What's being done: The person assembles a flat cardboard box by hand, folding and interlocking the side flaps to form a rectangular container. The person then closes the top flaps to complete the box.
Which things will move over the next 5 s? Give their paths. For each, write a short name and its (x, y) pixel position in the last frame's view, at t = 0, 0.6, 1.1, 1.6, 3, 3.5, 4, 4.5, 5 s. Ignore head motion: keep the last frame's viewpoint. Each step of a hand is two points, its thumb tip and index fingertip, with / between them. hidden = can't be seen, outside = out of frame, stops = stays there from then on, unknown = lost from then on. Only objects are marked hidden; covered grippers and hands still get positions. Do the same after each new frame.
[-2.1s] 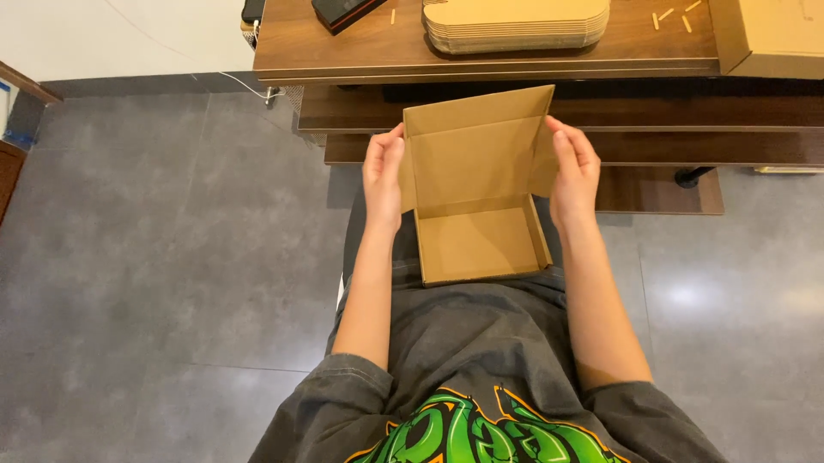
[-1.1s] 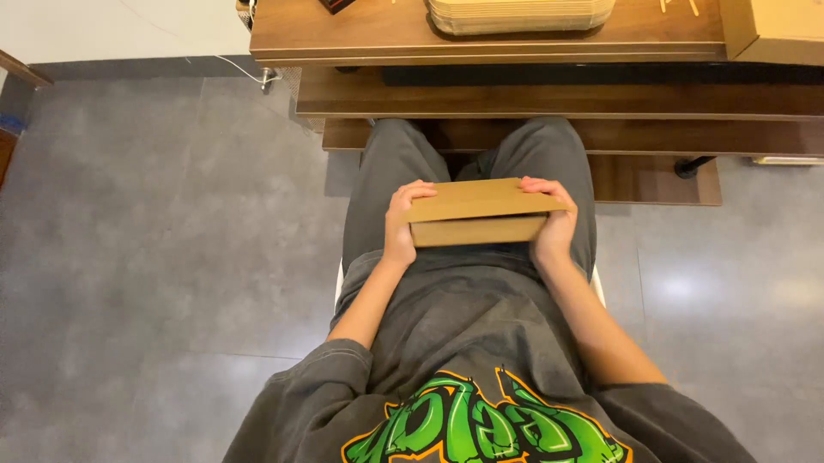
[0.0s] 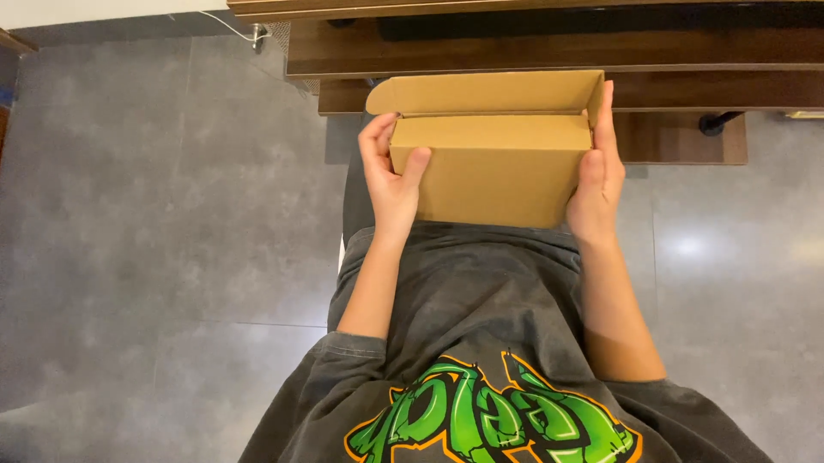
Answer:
brown cardboard mailer box: (493, 157) (474, 194) (469, 200) (515, 164) (537, 165) (534, 167) (547, 180) (542, 185) (537, 190)
left hand: (424, 147)/(392, 119) (399, 145)/(404, 128) (398, 147)/(407, 133) (448, 166)/(398, 135) (468, 180)/(434, 157) (467, 181)/(462, 163) (496, 220)/(461, 135) (441, 198)/(451, 150) (435, 182)/(466, 152)
right hand: (596, 149)/(609, 89) (574, 170)/(570, 131) (545, 172)/(556, 136) (635, 126)/(643, 91) (650, 131)/(658, 99) (650, 128)/(652, 94) (662, 126)/(659, 89) (660, 127)/(655, 89) (656, 125)/(647, 88)

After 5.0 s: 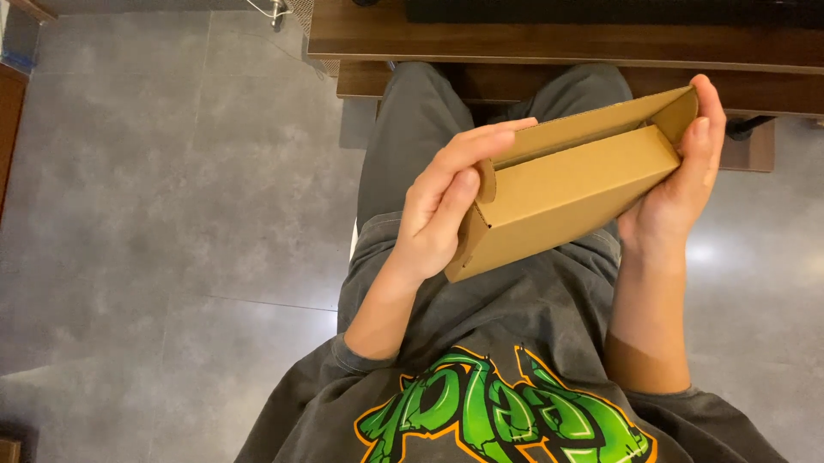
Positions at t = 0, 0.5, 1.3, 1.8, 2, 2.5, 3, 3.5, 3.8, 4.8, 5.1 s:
brown cardboard mailer box: (573, 184) (545, 220) (536, 223) (536, 201) (527, 181) (497, 215) (501, 192) (500, 198) (499, 205) (543, 127) (526, 118)
left hand: (471, 169)/(507, 139) (480, 212)/(495, 213) (478, 227)/(488, 234) (497, 223)/(479, 126) (493, 182)/(426, 86) (421, 169)/(395, 88) (445, 154)/(425, 111) (457, 154)/(435, 142) (460, 160)/(434, 161) (457, 144)/(464, 83) (468, 138)/(419, 66)
right hand: (704, 122)/(697, 82) (632, 123)/(617, 98) (613, 125)/(596, 103) (618, 125)/(606, 100) (636, 122)/(625, 91) (596, 177)/(602, 128) (626, 134)/(603, 110) (614, 133)/(582, 139) (608, 135)/(578, 163) (681, 115)/(655, 93) (615, 125)/(619, 83)

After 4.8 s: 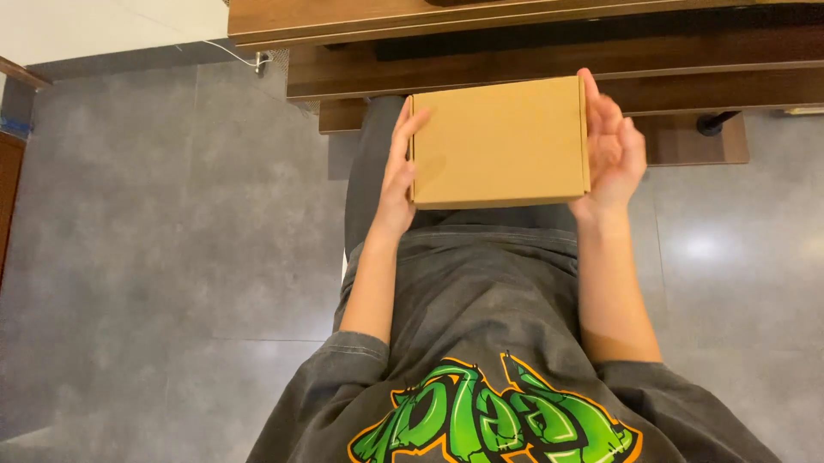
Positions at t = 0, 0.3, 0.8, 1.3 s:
left hand: (419, 166)/(423, 110) (431, 159)/(381, 99) (415, 148)/(421, 117) (414, 151)/(426, 132)
right hand: (621, 120)/(597, 103) (569, 134)/(569, 96) (586, 137)/(570, 107) (585, 140)/(571, 109)

